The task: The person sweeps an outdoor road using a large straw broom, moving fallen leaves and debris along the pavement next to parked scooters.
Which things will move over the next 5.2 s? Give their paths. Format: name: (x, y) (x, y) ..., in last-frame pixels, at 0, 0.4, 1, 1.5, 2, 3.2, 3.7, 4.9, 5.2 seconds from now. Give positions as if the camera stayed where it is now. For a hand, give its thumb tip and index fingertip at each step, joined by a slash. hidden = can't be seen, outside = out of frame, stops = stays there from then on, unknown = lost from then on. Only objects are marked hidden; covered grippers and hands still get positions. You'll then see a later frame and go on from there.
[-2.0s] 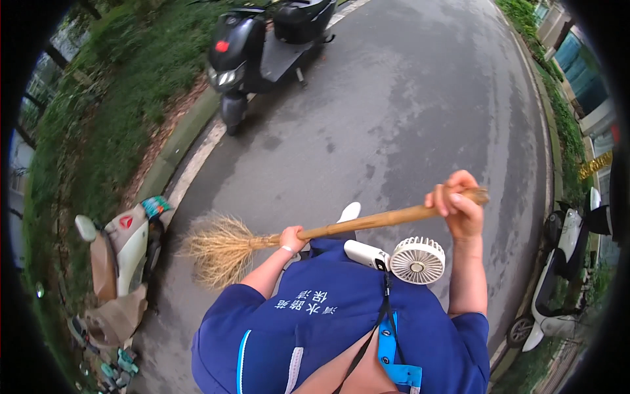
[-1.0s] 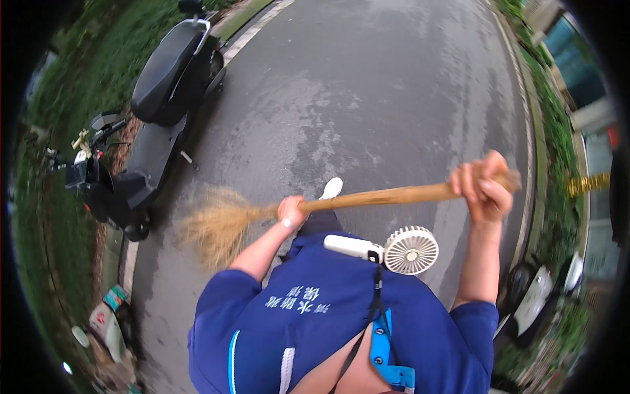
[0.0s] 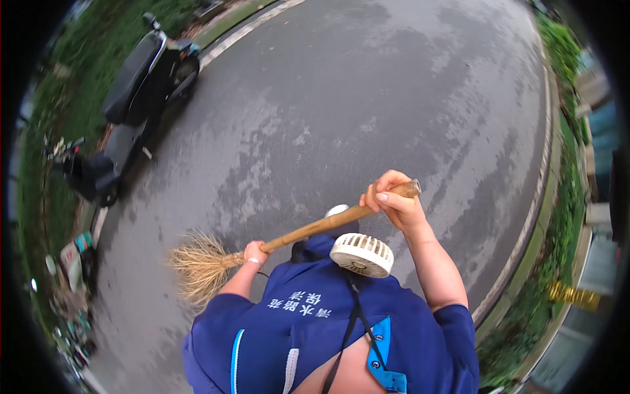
large straw broom with bamboo handle: (276, 243) (420, 111) (482, 172) (464, 37) (440, 26) outside outside outside outside
left hand: (272, 247)/(267, 248) (396, 118)/(396, 117) (454, 194)/(450, 198) (449, 47)/(449, 46) (429, 54)/(426, 54) (284, 5)/(283, 5) outside outside outside
right hand: (391, 193)/(394, 189) (551, 152)/(554, 154) (528, 98)/(527, 97) (548, 45)/(550, 49) outside outside outside outside outside

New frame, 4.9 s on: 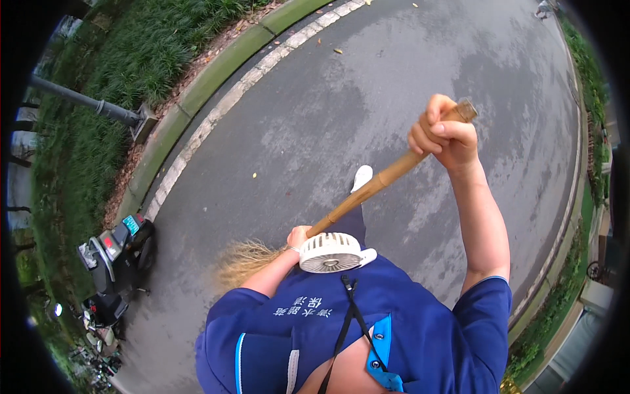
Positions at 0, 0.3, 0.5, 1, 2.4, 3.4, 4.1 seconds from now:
large straw broom with bamboo handle: (319, 227) (404, 74) (400, 11) (379, 20) outside outside (509, 2)
left hand: (327, 234)/(319, 234) (391, 106)/(389, 105) (399, 41)/(391, 40) (340, 57)/(339, 57) outside (494, 11)/(495, 12) (496, 9)/(495, 10)
right hand: (452, 127)/(453, 127) (550, 39)/(555, 46) (524, 20)/(530, 28) outside unknown

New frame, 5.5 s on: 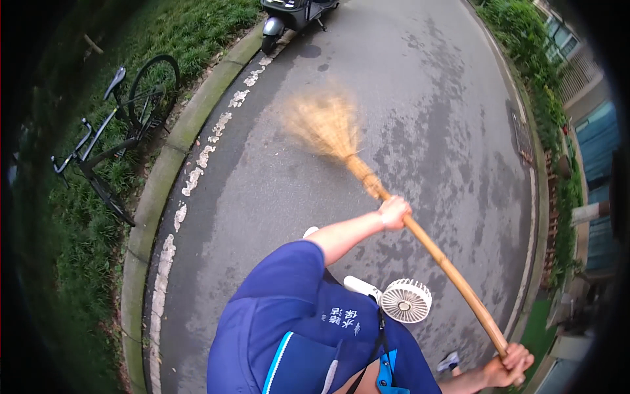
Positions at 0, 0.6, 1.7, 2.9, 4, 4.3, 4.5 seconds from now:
large straw broom with bamboo handle: (384, 195) (334, 165) (208, 233) (176, 386) outside outside outside
left hand: (402, 219)/(404, 215) (328, 184)/(326, 179) (252, 235)/(248, 232) outside outside outside outside
right hand: (521, 354)/(521, 355) (498, 149)/(502, 149) (399, 155)/(405, 158) unknown

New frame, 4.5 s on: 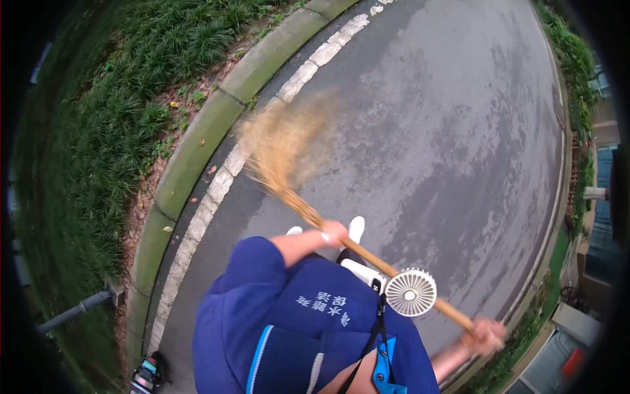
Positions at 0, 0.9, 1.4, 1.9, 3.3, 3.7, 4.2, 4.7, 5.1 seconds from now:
large straw broom with bamboo handle: (315, 220) (213, 222) (255, 262) (358, 234) (475, 383) (470, 382) outside outside outside
left hand: (343, 243)/(344, 238) (248, 196)/(239, 198) (292, 235)/(280, 233) (328, 160)/(316, 158) (460, 365)/(461, 365) (460, 363)/(461, 361) outside outside outside
right hand: (485, 330)/(486, 332) outside outside outside outside outside outside outside outside

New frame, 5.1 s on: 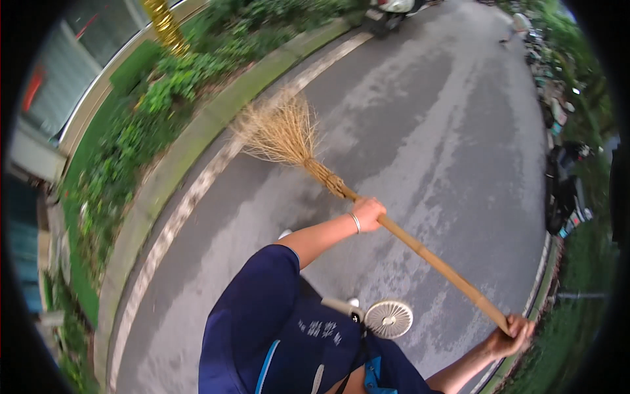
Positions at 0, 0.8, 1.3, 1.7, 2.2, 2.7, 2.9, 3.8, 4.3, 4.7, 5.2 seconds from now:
large straw broom with bamboo handle: (354, 198) (170, 268) (164, 303) (122, 348) (133, 385) outside outside outside outside hidden outside
left hand: (377, 220)/(376, 217) (190, 270)/(185, 270) (212, 320)/(212, 315) (140, 345)/(138, 344) outside/(152, 393) outside outside outside outside outside outside
right hand: (522, 322)/(520, 330) (231, 242)/(235, 242) unknown

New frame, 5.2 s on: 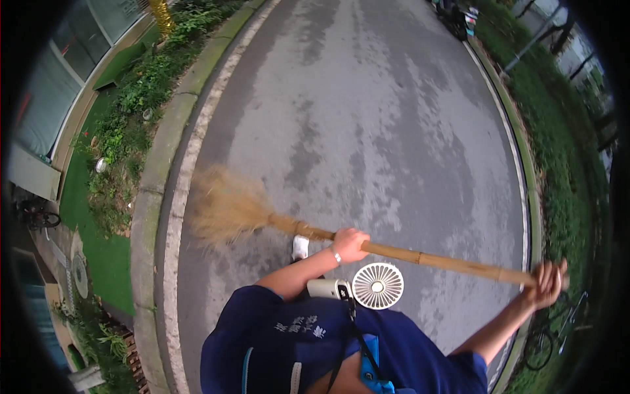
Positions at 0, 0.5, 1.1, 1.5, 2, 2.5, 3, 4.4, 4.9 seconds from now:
large straw broom with bamboo handle: (330, 235) (303, 100) (355, 174) (412, 85) (408, 56) (315, 93) (292, 132) outside outside
left hand: (366, 247)/(363, 242) (306, 128)/(302, 121) (325, 209)/(318, 209) (419, 120)/(418, 117) (425, 82)/(424, 79) (302, 125)/(300, 124) (328, 129)/(324, 127) outside outside
right hand: (555, 268)/(557, 267) (388, 57)/(392, 60) (446, 101)/(445, 102) (536, 143)/(535, 143) (481, 65)/(480, 66) (381, 51)/(381, 51) (452, 49)/(457, 60) unknown

